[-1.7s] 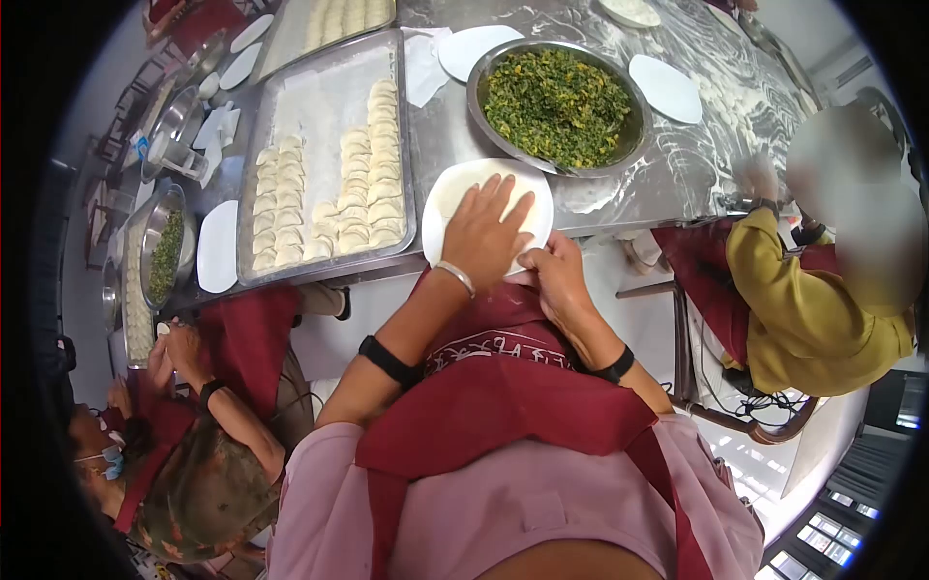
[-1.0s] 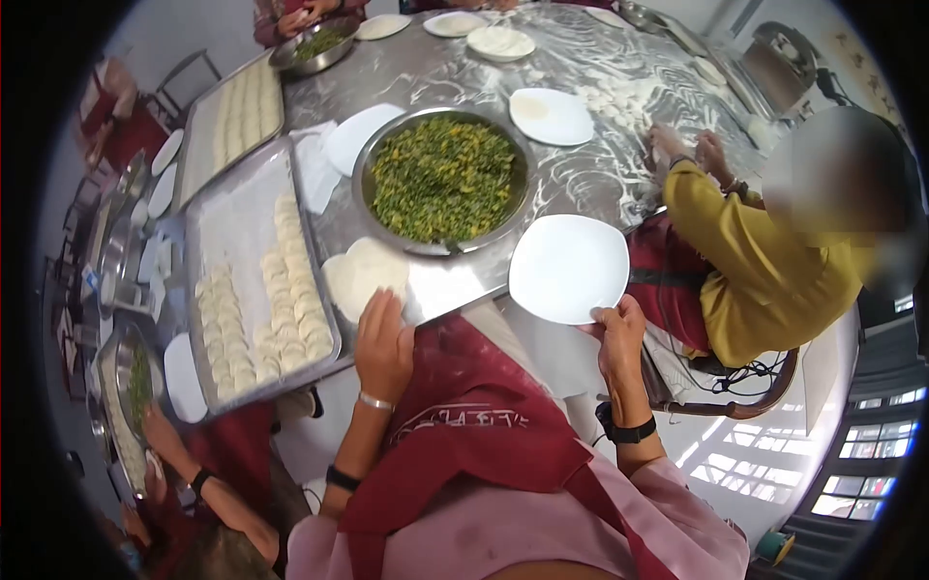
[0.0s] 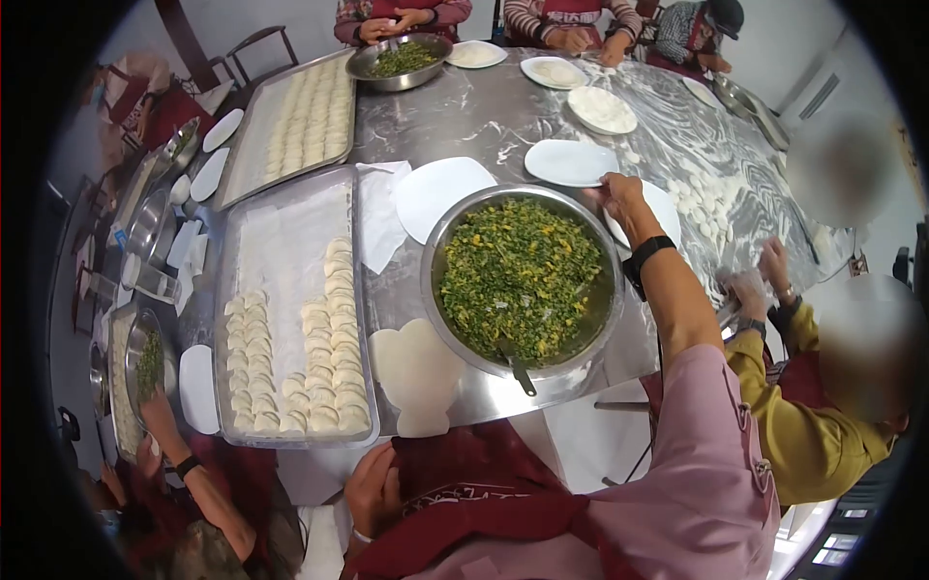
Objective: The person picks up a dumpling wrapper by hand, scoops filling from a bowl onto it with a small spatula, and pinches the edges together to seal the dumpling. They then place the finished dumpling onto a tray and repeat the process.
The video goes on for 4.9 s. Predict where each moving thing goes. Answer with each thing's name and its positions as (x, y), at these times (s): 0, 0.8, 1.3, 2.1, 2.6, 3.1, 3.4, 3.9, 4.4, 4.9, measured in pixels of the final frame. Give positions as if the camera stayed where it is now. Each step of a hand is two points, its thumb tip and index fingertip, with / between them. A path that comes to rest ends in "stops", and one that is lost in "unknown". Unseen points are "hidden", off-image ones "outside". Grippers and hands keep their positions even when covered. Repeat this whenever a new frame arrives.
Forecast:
white square plate: (570, 162) (550, 143) hidden hidden hidden hidden hidden hidden hidden hidden
white square plate: (441, 196) (435, 196) (552, 149) stops
pile of dumpling wrappers: (417, 371) (417, 371) (417, 371) (417, 371) (417, 371) (417, 371) (376, 351) (389, 367) (411, 362) (382, 396)
steel bowl of green filling: (523, 280) (523, 280) (523, 280) (522, 284) (544, 318) stops
round dumpling wrapper: (424, 420) (424, 420) (424, 420) (424, 420) (424, 420) (404, 407) (389, 449) (377, 480) (382, 491) (391, 488)
left hand: (392, 469)/(390, 451) (372, 459)/(373, 448) (382, 466)/(383, 456) (421, 483)/(428, 477) (403, 430)/(410, 428) (396, 419)/(398, 414) (384, 458)/(394, 445) (368, 490)/(374, 470) (364, 494)/(365, 484) (373, 490)/(380, 475)
right hand: (600, 175)/(597, 179) (466, 175)/(476, 176) (587, 159)/(587, 158) (598, 325)/(596, 345) (619, 364)/(623, 382) (492, 453)/(489, 442) (372, 378)/(366, 352) (396, 400)/(382, 376) (374, 358)/(378, 342) (370, 363)/(370, 345)

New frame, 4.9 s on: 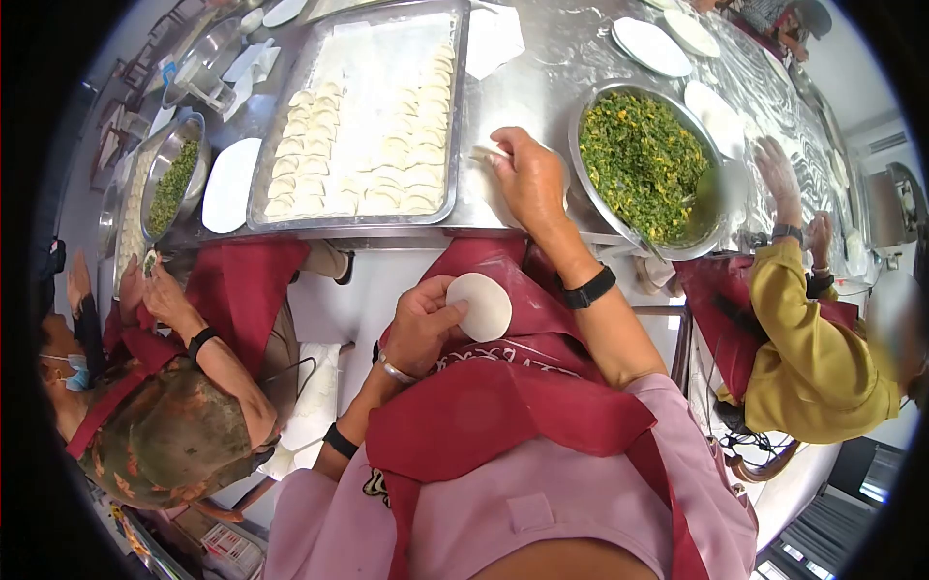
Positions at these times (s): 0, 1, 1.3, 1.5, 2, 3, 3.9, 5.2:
pile of dumpling wrappers: (511, 186) (601, 178) stops
small metal spatula: (652, 249) (660, 257) (644, 239) (651, 221) (702, 177) (651, 185) (661, 182) (681, 188)
round dumpling wrapper: (479, 306) (514, 250) (571, 230) (575, 215) (566, 217) (566, 230) (572, 201) (613, 171)
left hand: (464, 302)/(472, 287) (505, 249)/(521, 223) (564, 233)/(575, 203) (569, 212)/(582, 185) (558, 211)/(570, 186) (559, 224)/(572, 202) (565, 194)/(579, 170) (601, 133)/(628, 141)
right hand: (493, 158)/(500, 139) (680, 286)/(692, 277) (643, 252)/(648, 235) (655, 228)/(659, 216) (719, 199)/(722, 189) (664, 195)/(664, 186) (679, 180)/(672, 178) (712, 210)/(707, 197)

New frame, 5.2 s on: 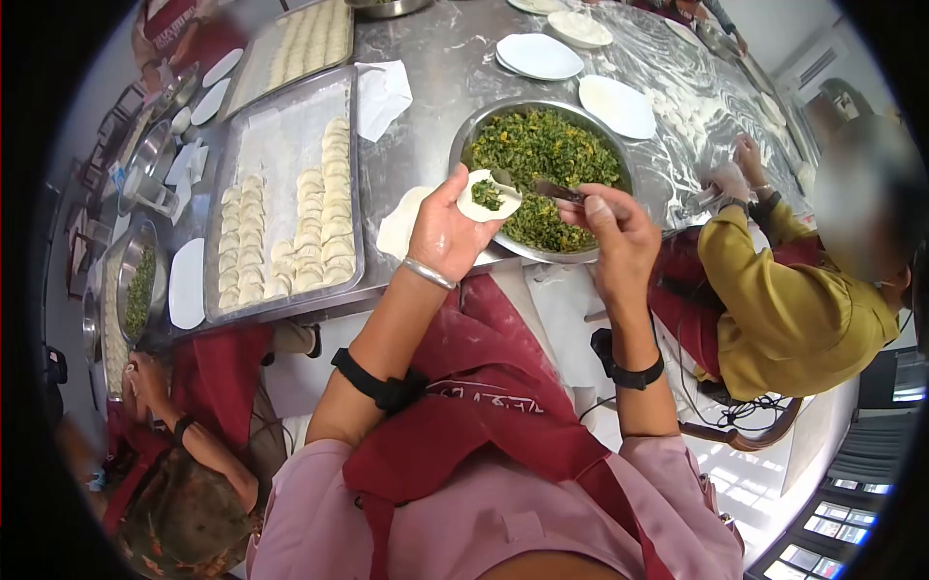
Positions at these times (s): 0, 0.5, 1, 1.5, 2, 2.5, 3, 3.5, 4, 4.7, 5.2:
small metal spatula: (549, 190) (544, 207) (549, 186) (567, 181) (503, 214) (543, 213) (553, 221) (584, 220) hidden hidden hidden
round dumpling wrapper: (488, 196) (490, 209) (457, 199) (468, 196) (475, 199) (492, 218) (496, 226) (487, 228) (490, 242) (470, 261) (470, 227)
left hand: (460, 165)/(494, 162) (458, 179)/(495, 180) (423, 173)/(458, 174) (435, 169)/(468, 169) (443, 166)/(479, 166) (458, 187)/(500, 192) (470, 192)/(508, 200) (461, 198)/(494, 203) (464, 210)/(501, 212) (494, 260)/(506, 231) (458, 229)/(464, 201)
right hand: (589, 200)/(582, 189) (586, 199)/(575, 196) (565, 173)/(561, 176) (599, 182)/(587, 177) (538, 250)/(527, 233) (587, 204)/(575, 203) (597, 205)/(586, 202) (618, 214)/(612, 207) (523, 281)/(521, 250) (493, 251)/(491, 235) (504, 248)/(515, 214)

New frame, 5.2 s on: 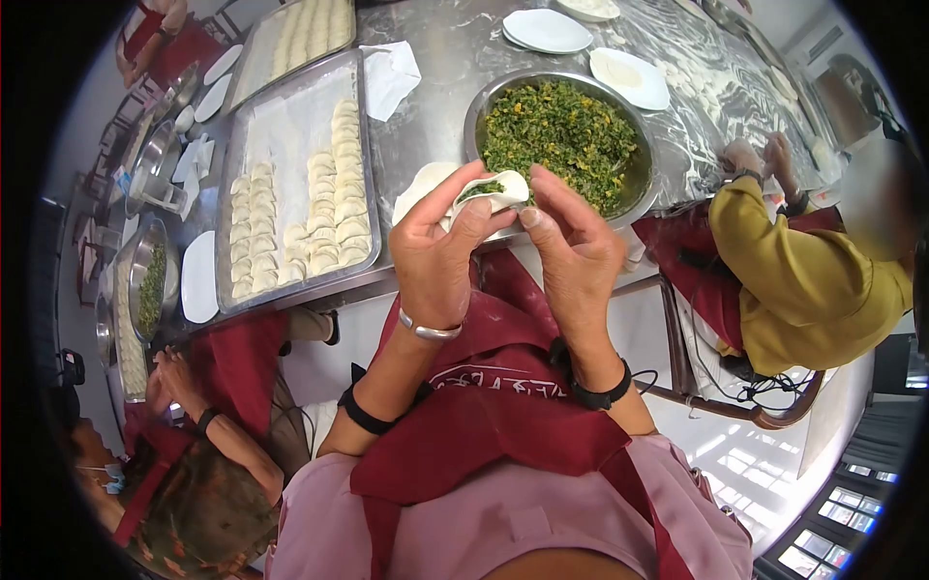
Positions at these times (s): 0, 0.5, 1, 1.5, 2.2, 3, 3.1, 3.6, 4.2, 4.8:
round dumpling wrapper: (491, 194) (498, 200) (504, 205) (498, 220) (496, 233) (508, 223) (504, 222) (502, 234) (499, 252) (494, 263)
left hand: (480, 195)/(483, 168) (490, 209)/(491, 182) (497, 215)/(502, 186) (498, 220)/(505, 194) (489, 244)/(506, 200) (506, 232)/(510, 192) (498, 228)/(505, 192) (510, 249)/(506, 194) (502, 253)/(496, 193) (494, 261)/(502, 214)
right hand: (527, 214)/(536, 180) (515, 214)/(516, 199) (518, 218)/(520, 186) (517, 225)/(518, 204) (513, 239)/(505, 216) (519, 225)/(518, 206) (518, 226)/(516, 200) (505, 238)/(502, 220) (500, 238)/(497, 227) (491, 245)/(487, 224)

